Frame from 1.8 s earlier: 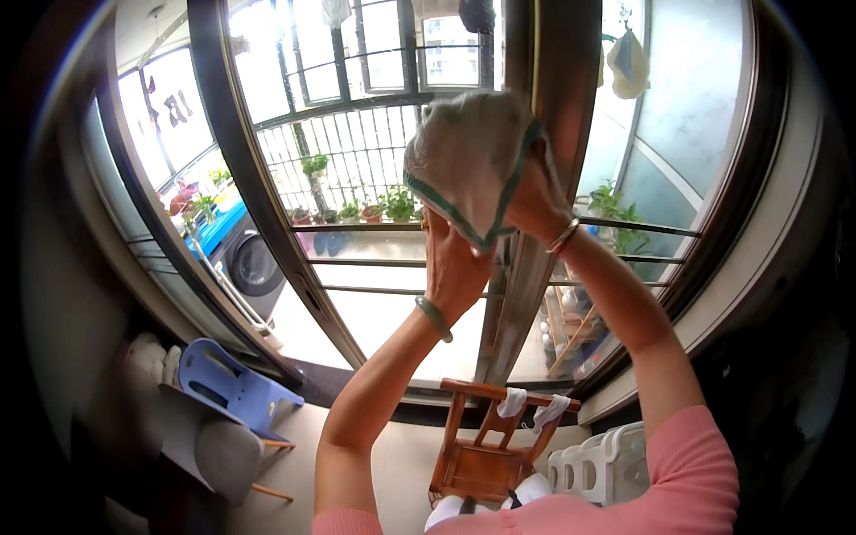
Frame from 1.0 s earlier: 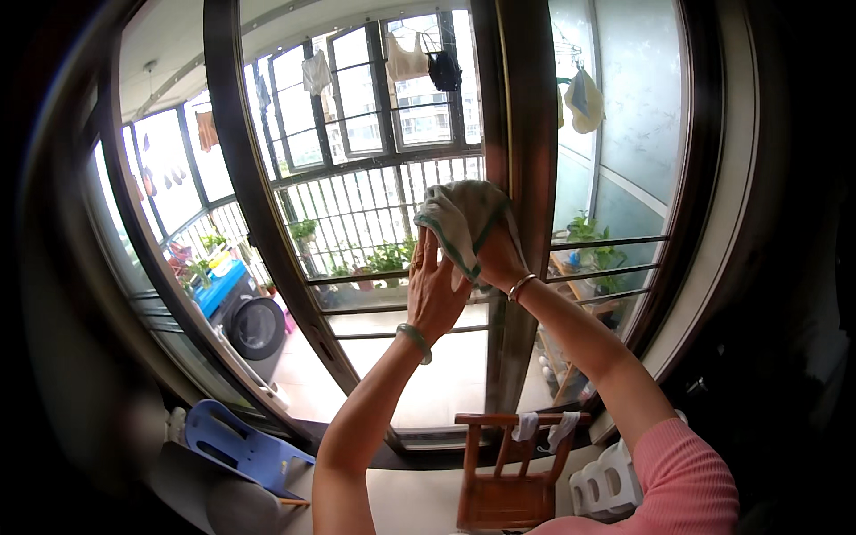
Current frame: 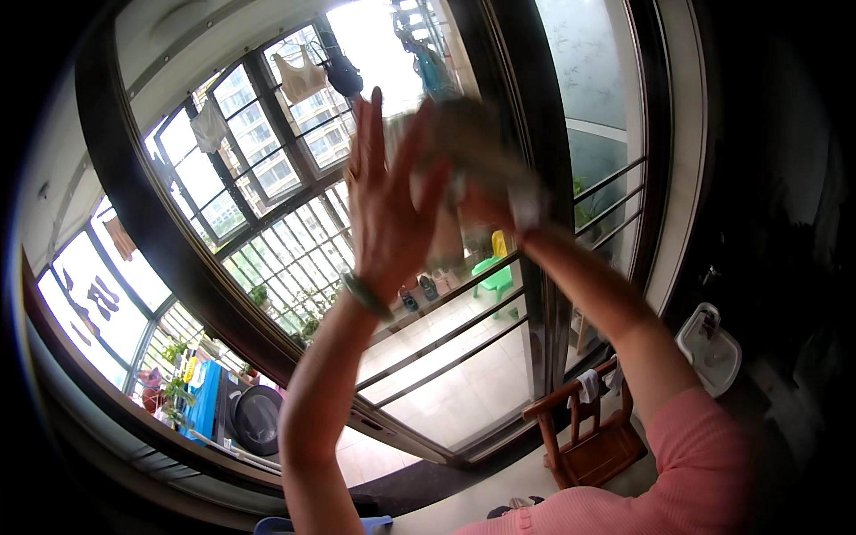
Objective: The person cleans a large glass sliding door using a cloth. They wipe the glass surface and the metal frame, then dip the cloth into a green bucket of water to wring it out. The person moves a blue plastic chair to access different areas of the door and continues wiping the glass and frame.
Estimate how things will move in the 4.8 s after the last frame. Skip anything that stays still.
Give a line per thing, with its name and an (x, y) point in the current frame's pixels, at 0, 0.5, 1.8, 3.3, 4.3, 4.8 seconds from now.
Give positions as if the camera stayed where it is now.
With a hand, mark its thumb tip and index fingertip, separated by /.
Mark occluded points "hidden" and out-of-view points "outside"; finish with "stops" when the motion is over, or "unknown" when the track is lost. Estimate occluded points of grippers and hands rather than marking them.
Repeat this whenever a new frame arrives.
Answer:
white cloth with teal trim: (465, 160) (457, 253) (281, 225) (212, 91) (256, 108) (338, 89)
left hand: (445, 163)/(429, 104) (461, 281)/(463, 231) (283, 243)/(259, 202) (182, 54)/(175, 26) (256, 116)/(213, 72) (351, 92)/(333, 42)
right hand: (429, 181)/(431, 144) (434, 275)/(418, 235) (311, 235)/(291, 224) (181, 71)/(187, 45) (252, 105)/(235, 85) (341, 104)/(340, 77)

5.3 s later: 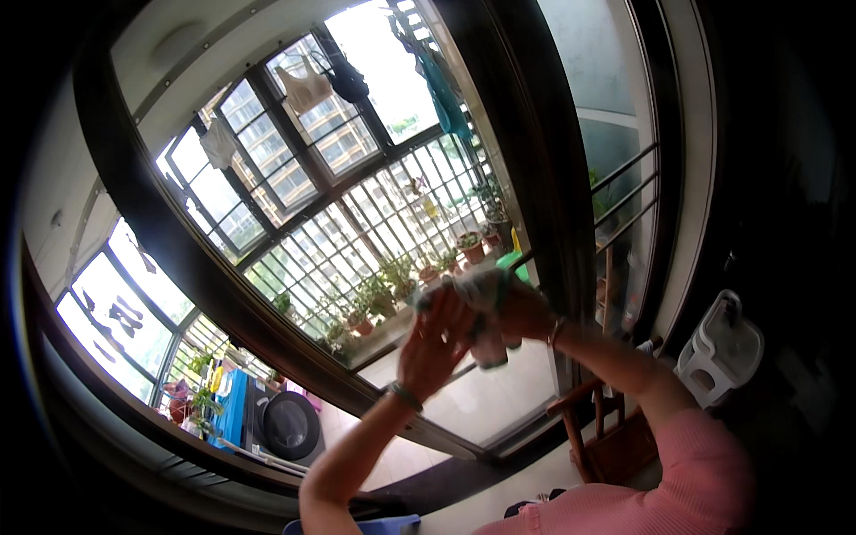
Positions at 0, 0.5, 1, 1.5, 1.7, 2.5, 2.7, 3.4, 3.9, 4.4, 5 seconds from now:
white cloth with teal trim: (481, 302) (434, 122) (530, 343) (430, 286) (359, 289) (361, 457) (334, 439) (312, 371) (359, 365) (400, 326) (364, 288)
left hand: (469, 343)/(470, 304) (447, 47)/(445, 19) (528, 370)/(537, 335) (454, 361)/(434, 321) (396, 369)/(375, 339) (346, 442)/(358, 428) (315, 396)/(325, 400) (297, 346)/(308, 344) (344, 366)/(367, 340) (415, 295)/(417, 284) (408, 237)/(420, 230)
right hand: (488, 313)/(469, 295) (443, 65)/(430, 41) (520, 365)/(516, 353) (436, 308)/(428, 288) (374, 318)/(371, 286) (370, 469)/(365, 447) (345, 448)/(342, 437) (320, 371)/(333, 354) (361, 377)/(377, 366) (389, 363)/(394, 360) (302, 321)/(307, 323)

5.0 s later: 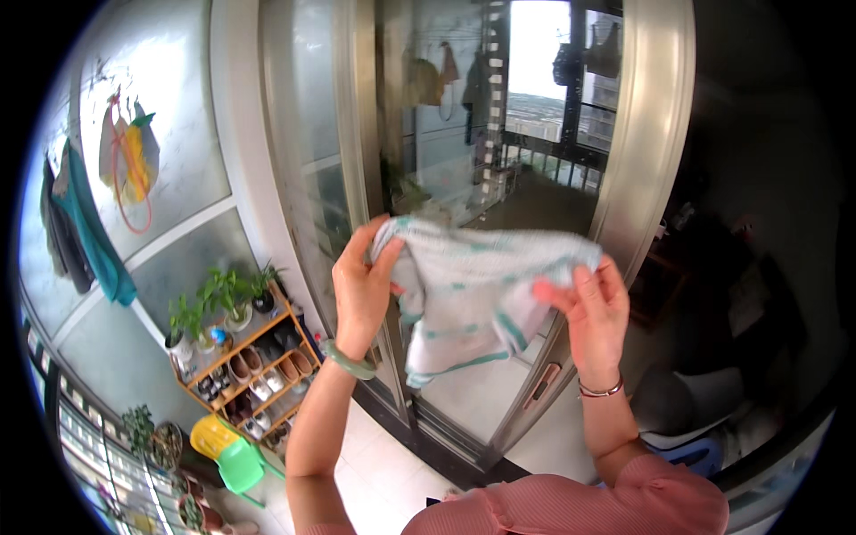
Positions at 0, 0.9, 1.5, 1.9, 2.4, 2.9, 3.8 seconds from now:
white cloth with teal trim: (475, 288) (524, 223) (523, 66) (478, 276) outside (453, 224) (443, 64)
left hand: (397, 238)/(394, 224) (529, 249)/(546, 225) (535, 70)/(542, 30) (472, 301)/(482, 279) outside (451, 255)/(439, 235) (444, 31)/outside
right hand: (582, 270)/(575, 256) (538, 242)/(540, 201) (543, 53)/(538, 8) (483, 304)/(489, 293) outside (452, 246)/(447, 236) (435, 14)/outside

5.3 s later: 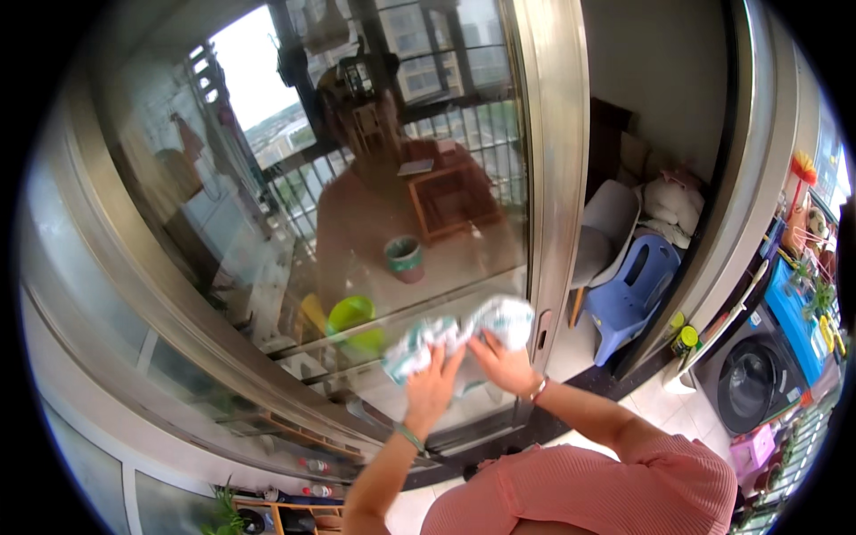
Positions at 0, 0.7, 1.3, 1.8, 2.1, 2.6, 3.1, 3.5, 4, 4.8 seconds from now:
white cloth with teal trim: (457, 341) (375, 21) (460, 273) (423, 341) (283, 231) (300, 298) (401, 396) (435, 398) (325, 249) (451, 360)
left hand: (446, 363)/(459, 339) outside (462, 306)/(471, 273) (450, 363)/(422, 341) (298, 216)/(240, 185) (350, 310)/(288, 311) (439, 377)/(404, 383) (480, 380)/(444, 384) (331, 214)/(280, 172) (476, 369)/(457, 357)
right hand: (482, 352)/(466, 332) outside (481, 291)/(479, 262) (442, 355)/(415, 339) (270, 201)/(221, 177) (295, 336)/(279, 316) (407, 413)/(402, 406) (451, 406)/(442, 404) (335, 182)/(294, 146) (483, 368)/(464, 359)

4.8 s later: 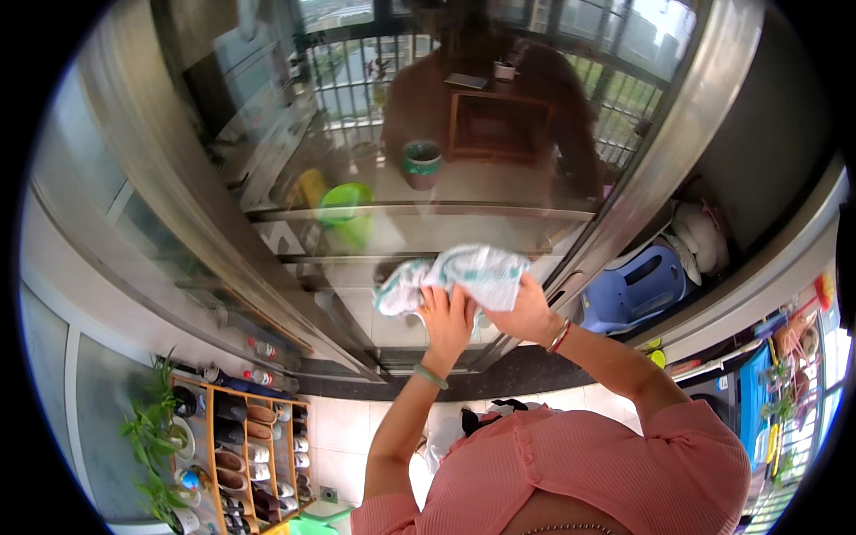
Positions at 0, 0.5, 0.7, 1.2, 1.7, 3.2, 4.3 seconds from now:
white cloth with teal trim: (452, 282) (545, 81) (549, 128) (480, 306) (393, 111) (153, 169) (239, 279)
left hand: (473, 301)/(458, 281) outside (562, 156)/(579, 105) (479, 325)/(484, 308) (438, 115)/(406, 52) (201, 175)/(158, 149) (271, 300)/(248, 276)

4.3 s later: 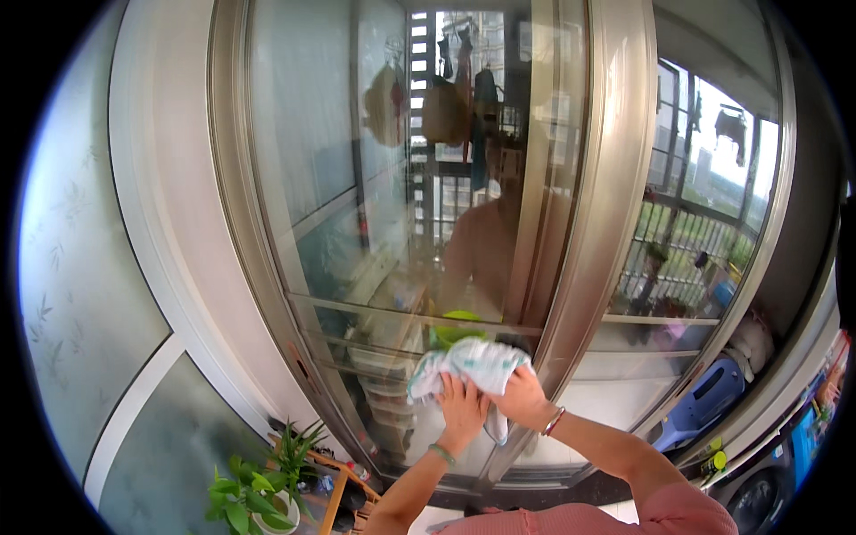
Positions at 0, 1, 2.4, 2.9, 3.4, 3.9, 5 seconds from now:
white cloth with teal trim: (471, 372) (378, 246) (319, 238) (348, 300) (292, 64) (290, 20) (470, 227)
left hand: (488, 395)/(468, 372) (391, 263)/(362, 233) (330, 253)/(297, 236) (377, 307)/(340, 291) (304, 63)/(276, 39) (305, 10)/outside (481, 257)/(491, 214)
right hand: (492, 392)/(475, 371) (391, 264)/(384, 245) (319, 246)/(322, 237) (369, 307)/(366, 300) (298, 41)/(271, 25) outside (487, 263)/(496, 206)

